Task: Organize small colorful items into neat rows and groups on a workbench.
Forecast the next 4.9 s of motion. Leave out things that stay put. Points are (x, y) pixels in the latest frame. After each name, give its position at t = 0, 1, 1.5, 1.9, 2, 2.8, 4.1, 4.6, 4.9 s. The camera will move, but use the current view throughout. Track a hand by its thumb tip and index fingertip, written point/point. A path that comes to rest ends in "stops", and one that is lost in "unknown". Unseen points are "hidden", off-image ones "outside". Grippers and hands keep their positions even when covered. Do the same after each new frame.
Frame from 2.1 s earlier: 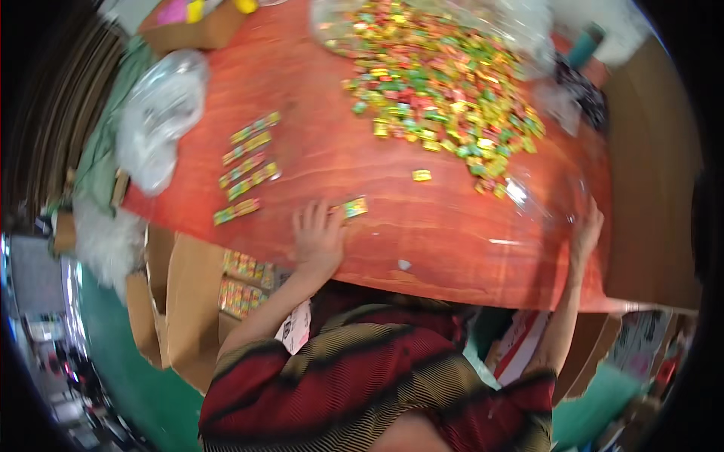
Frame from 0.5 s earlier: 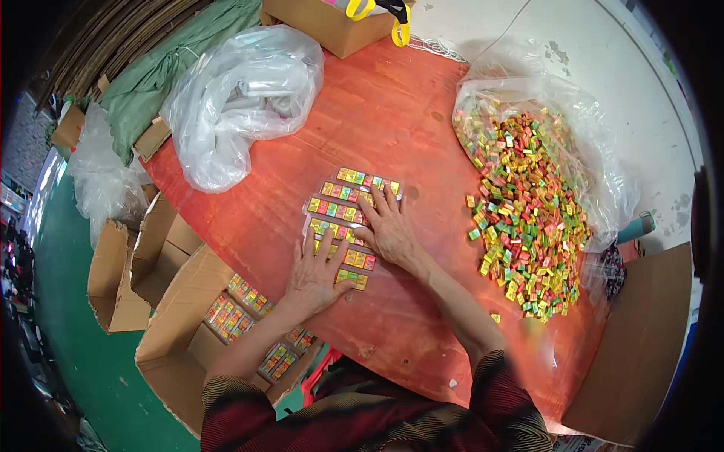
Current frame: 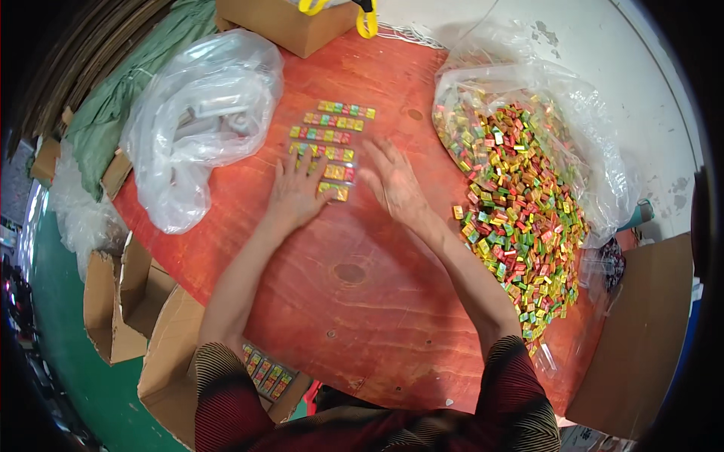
filled candy strip pack: (325, 190) (314, 148) stops
filled candy strip pack: (327, 171) (318, 130) stops
filled candy strip pack: (322, 151) (325, 116) stops
clear plastic tray: hidden (545, 353) (496, 362) (461, 356) (461, 354) (429, 353) (406, 358) stops
clear plastic tray: hidden hidden (530, 381) (504, 384) (501, 381) (509, 387) (515, 396) stops
clear plastic tray: hidden hidden hidden hidden hidden (547, 351) (540, 343) (528, 364) (537, 363)
left hand: (334, 193)/(324, 159) (369, 162)/(375, 136) (463, 383)/(484, 374) (445, 362)/(456, 356) (446, 361)/(457, 354) (435, 367)/(454, 355) (445, 370)/(460, 355) (450, 372)/(465, 359) (480, 394)/(495, 383)
right hand: (365, 173)/(376, 140) (535, 367)/(544, 356) (487, 378)/(494, 372) (462, 372)/(464, 370) (464, 367)/(465, 364) (480, 345)/(484, 348) (539, 355)/(542, 355) (528, 376)/(530, 372) (531, 376)/(530, 375)

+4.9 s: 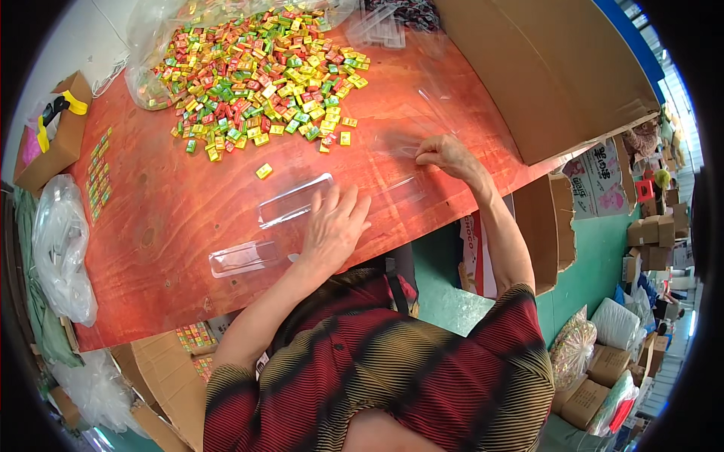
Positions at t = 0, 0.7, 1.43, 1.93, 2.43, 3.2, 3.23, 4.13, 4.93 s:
clear plastic tray: (246, 258) (246, 258) (246, 257) (251, 244) (273, 249) (272, 244) (274, 243) (275, 246) (268, 248)
clear plastic tray: (295, 200) (295, 200) (295, 200) (295, 200) (273, 200) (271, 198) (271, 196) hidden hidden
left hand: (367, 226)/(365, 203) (362, 226)/(360, 211) (278, 258)/(260, 221) (285, 257)/(265, 222) (299, 257)/(285, 234) (267, 238)/(251, 217) (263, 236)/(249, 215) (268, 267)/(259, 245) (247, 164)/(231, 144)
right hand: (423, 163)/(423, 163) (401, 215)/(398, 203) (413, 146)/(422, 119) (411, 164)/(408, 142) (328, 200)/(316, 180) (324, 170)/(312, 154) (318, 168)/(306, 152) (310, 244)/(291, 231) (289, 151)/(274, 123)

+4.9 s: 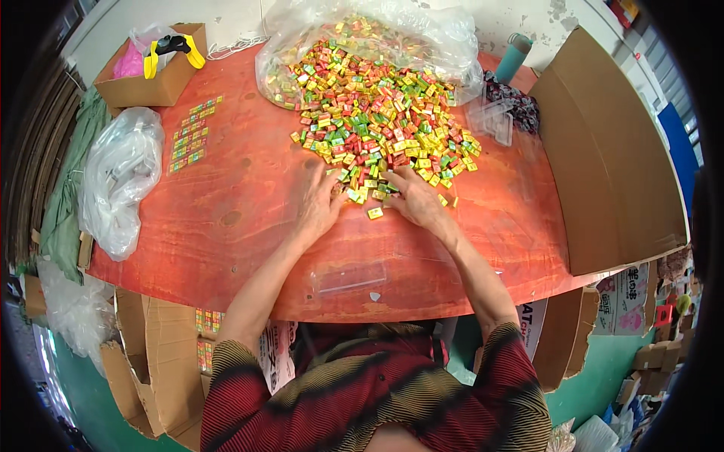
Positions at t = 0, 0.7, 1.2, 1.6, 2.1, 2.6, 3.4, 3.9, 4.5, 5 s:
left hand: (348, 195)/(340, 171) (350, 177)/(349, 157) (359, 279)/(357, 254) (336, 219)/(332, 196) (325, 232)/(322, 210) (331, 230)/(329, 209) (330, 227)/(323, 208) (333, 233)/(327, 212) (319, 236)/(315, 220) (317, 239)/(312, 223)
right hand: (390, 200)/(387, 171) (367, 166)/(358, 156) (408, 248)/(400, 234) (366, 224)/(363, 206) (378, 227)/(372, 218) (354, 233)/(353, 217) (365, 193)/(364, 189) (346, 212)/(336, 208) (353, 206)/(345, 190) (346, 216)/(346, 201)

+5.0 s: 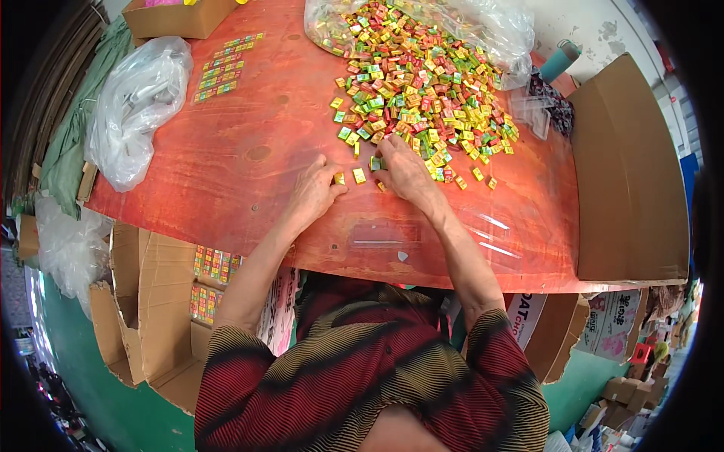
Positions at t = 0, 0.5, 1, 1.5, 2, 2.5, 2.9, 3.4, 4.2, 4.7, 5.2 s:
row of colorful wrapped candies: hidden (341, 182) (368, 173) (358, 172) (361, 179) (384, 188) (384, 191) (387, 191) stops
left hand: (344, 191)/(341, 173) (347, 196)/(347, 165) (368, 186)/(370, 164) (359, 182)/(362, 164) (364, 191)/(369, 170) (385, 198)/(389, 181) (380, 201)/(386, 184) stops
right hand: (378, 172)/(381, 157) (379, 178)/(375, 163) (392, 177)/(386, 166) (375, 181)/(376, 171) (393, 205)/(394, 184) (414, 194)/(410, 175) (419, 201)/(406, 183) (445, 202)/(445, 186) (432, 178)/(433, 168) (434, 187)/(437, 179) (428, 182)/(434, 177)

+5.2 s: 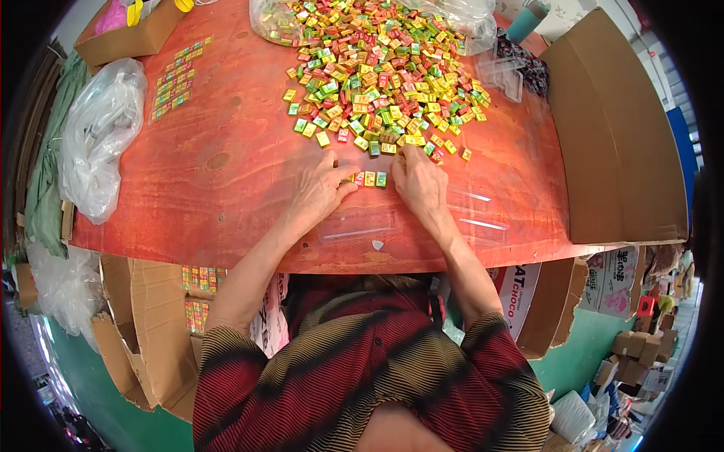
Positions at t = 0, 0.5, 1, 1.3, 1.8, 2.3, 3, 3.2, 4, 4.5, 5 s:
clear plastic tray: (356, 226) (356, 226) (356, 226) (356, 226) (356, 226) (354, 220) (279, 215) (259, 205) stops
clear plastic tray: hidden hidden hidden hidden hidden hidden (448, 207) (407, 204) (380, 210) (365, 232) (365, 232)
row of colorful wrapped candies: (362, 179) (366, 179) (358, 179) (357, 178) (360, 179) (354, 220) (278, 215) (257, 205) stops
left hand: (355, 190)/(357, 173) (357, 191)/(359, 173) (344, 192)/(356, 167) (340, 189)/(349, 171) (350, 191)/(353, 172) (352, 248)/(339, 218) (302, 227)/(299, 198) (281, 214)/(277, 189) (374, 230)/(373, 204) (365, 187)/(371, 167) (348, 172)/(355, 154)
right hand: (399, 162)/(405, 156) (387, 197)/(383, 163) (379, 191)/(370, 166) (380, 189)/(370, 165) (379, 192)/(371, 170) (374, 256)/(379, 218) (428, 220)/(426, 205) (392, 228)/(384, 212) (444, 192)/(449, 173) (415, 174)/(411, 160) (372, 178)/(372, 163)

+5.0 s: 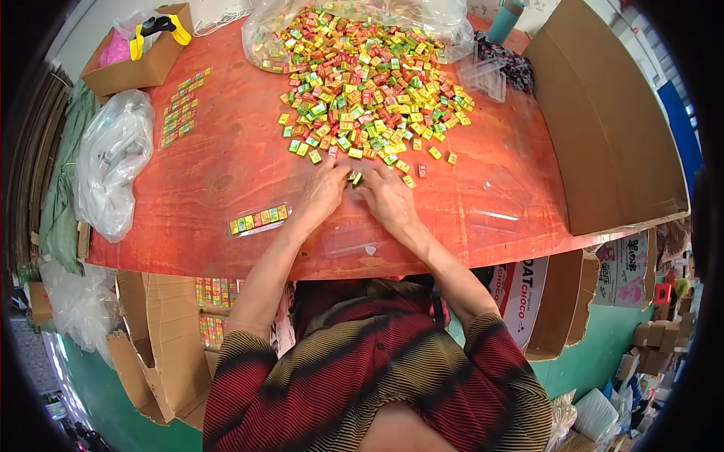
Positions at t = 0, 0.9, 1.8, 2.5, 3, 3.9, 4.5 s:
row of yellow and green wrapped candies: (353, 177) (328, 184) (360, 183) (368, 184) (360, 189) (378, 189) (374, 192)
left hand: (344, 186)/(349, 168) (330, 195)/(326, 176) (358, 195)/(363, 175) (372, 198)/(372, 178) (358, 199)/(357, 183) (368, 200)/(367, 183) (365, 201)/(370, 184)
right hand: (366, 190)/(365, 175) (357, 182)/(346, 171) (375, 195)/(376, 180) (403, 187)/(405, 175) (388, 189)/(383, 175) (402, 204)/(400, 180) (389, 203)/(387, 185)

